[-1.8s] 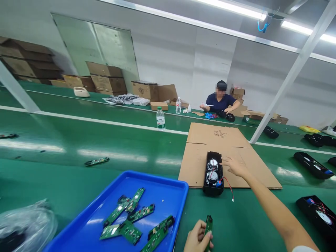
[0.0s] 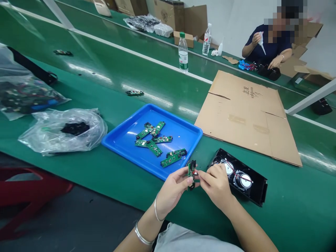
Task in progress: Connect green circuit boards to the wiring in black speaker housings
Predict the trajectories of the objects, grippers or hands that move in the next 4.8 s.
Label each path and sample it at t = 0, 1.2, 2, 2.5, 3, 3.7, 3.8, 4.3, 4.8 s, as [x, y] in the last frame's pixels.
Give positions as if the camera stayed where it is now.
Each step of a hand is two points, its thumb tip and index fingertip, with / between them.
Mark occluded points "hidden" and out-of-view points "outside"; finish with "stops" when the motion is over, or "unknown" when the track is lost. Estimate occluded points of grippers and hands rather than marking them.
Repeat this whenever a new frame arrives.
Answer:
green circuit board: [192, 174] [210, 180] [229, 183] [227, 174] [224, 174] [230, 176] [230, 177] [224, 177] [226, 172]
left hand: [196, 177]/[197, 169] [212, 190]/[206, 178] [228, 189]/[220, 177] [228, 178]/[219, 169] [224, 177]/[223, 170] [226, 177]/[234, 176] [226, 177]/[234, 177] [224, 180]/[226, 176] [227, 172]/[226, 171]
right hand: [201, 173]/[197, 174] [211, 181]/[207, 182] [251, 179]/[249, 182] [235, 174]/[233, 173] [230, 178]/[224, 181] [228, 178]/[225, 176] [228, 178]/[225, 178] [227, 165]/[222, 161] [237, 181]/[233, 181]

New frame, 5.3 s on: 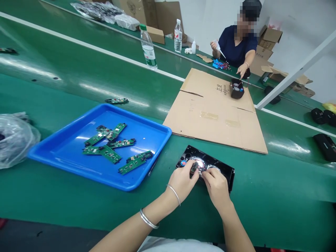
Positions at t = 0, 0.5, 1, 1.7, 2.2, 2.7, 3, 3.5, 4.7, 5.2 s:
black speaker housing: [206, 168] [206, 168] [206, 168] [208, 170] [290, 189] outside [287, 188] stops
green circuit board: [194, 168] [196, 170] [194, 172] [193, 171] [271, 181] [301, 190] [299, 186] stops
black speaker housing: [237, 89] [237, 89] [237, 89] [237, 89] [237, 89] [235, 118] [231, 142] [205, 160] stops
green circuit board: [117, 101] [117, 101] [117, 101] [117, 101] [117, 101] [117, 101] [117, 101] [117, 101] [122, 162] [128, 160]
left hand: [196, 169]/[198, 166] [198, 172]/[203, 170] [198, 174]/[202, 173] [196, 175]/[191, 171] [215, 137]/[217, 139] [230, 123]/[227, 124] [211, 140]/[213, 138] [181, 120]/[182, 120] [141, 166]/[137, 162] [153, 165]/[144, 151]
right hand: [204, 174]/[200, 177] [203, 173]/[200, 174] [201, 173]/[199, 171] [206, 192]/[215, 161] [275, 199]/[292, 194] [300, 209]/[306, 205] [281, 201]/[283, 195] [219, 177]/[227, 162] [165, 163]/[159, 166] [162, 167]/[159, 168]

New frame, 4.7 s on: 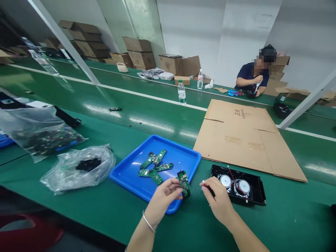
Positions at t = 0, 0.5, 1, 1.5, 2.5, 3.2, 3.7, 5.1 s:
green circuit board: [184, 184] [189, 184] [189, 187] [195, 189] [202, 190] [210, 185] [212, 209] [218, 189]
left hand: [184, 188]/[180, 184] [193, 188]/[184, 174] [196, 191]/[185, 181] [199, 191]/[196, 180] [205, 191]/[205, 184] [208, 192]/[208, 187] [217, 209]/[214, 199] [223, 189]/[221, 185]
right hand: [203, 186]/[198, 189] [201, 190]/[197, 191] [210, 187]/[208, 189] [203, 188]/[202, 198] [210, 190]/[206, 194] [212, 190]/[206, 192] [248, 200]/[246, 196] [230, 193]/[227, 196]

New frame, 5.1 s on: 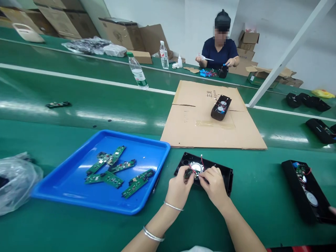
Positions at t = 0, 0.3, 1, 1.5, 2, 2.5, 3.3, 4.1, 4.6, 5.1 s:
black speaker housing: [205, 174] [205, 174] [205, 174] [205, 174] [205, 174] [205, 174] [207, 174] [298, 185] [305, 194] [205, 180]
green circuit board: [188, 174] [192, 173] [186, 171] [189, 170] [192, 171] [195, 174] [196, 174] [292, 177] [299, 177] hidden
black speaker housing: [221, 107] [221, 107] [221, 107] [221, 107] [221, 107] [221, 107] [221, 107] [226, 109] [221, 131] hidden
left hand: [192, 173]/[191, 170] [194, 173]/[196, 168] [192, 172]/[193, 167] [191, 169]/[191, 167] [197, 172]/[195, 167] [195, 174]/[195, 170] [198, 180]/[190, 171] [221, 120]/[218, 113] [212, 144]/[204, 140] [182, 206]/[184, 192]
right hand: [200, 175]/[198, 179] [198, 175]/[197, 180] [198, 171]/[196, 166] [206, 172]/[204, 174] [201, 175]/[198, 179] [199, 175]/[197, 172] [213, 196]/[216, 168] [295, 194]/[310, 195] [241, 161]/[242, 155] [228, 148]/[233, 140]

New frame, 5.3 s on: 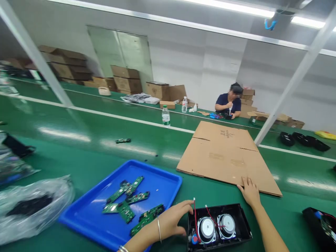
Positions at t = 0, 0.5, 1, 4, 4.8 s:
green circuit board: [123, 141] [123, 141] [123, 141] [159, 154] [180, 216]
left hand: [186, 238]/[193, 217] [167, 211]/[182, 191] [174, 205]/[184, 189] [157, 160]/[158, 159] [181, 243]/[181, 218]
right hand: [238, 184]/[243, 177] [241, 184]/[244, 176] [244, 188]/[245, 179] [206, 212]/[203, 203] [186, 225]/[181, 237]

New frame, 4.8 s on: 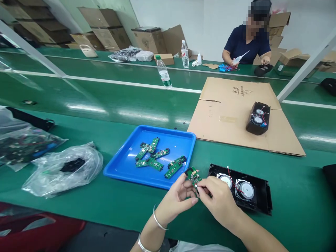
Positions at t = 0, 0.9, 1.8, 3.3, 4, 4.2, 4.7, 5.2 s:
green circuit board: [193, 179] [193, 178] [223, 198] [226, 188] [223, 187] [225, 189] [230, 186] [231, 185]
left hand: [198, 198]/[196, 177] [189, 185]/[194, 180] [226, 207]/[226, 195] [227, 193]/[233, 189] [223, 193]/[224, 187] [222, 196]/[223, 192] [227, 189]/[227, 185] [227, 190]/[230, 184]
right hand: [201, 185]/[197, 192] [200, 182]/[196, 190] [241, 184]/[239, 182] [231, 189]/[227, 191] [234, 181]/[231, 178] [228, 181]/[228, 179] [240, 188]/[237, 190] [236, 187]/[231, 190]

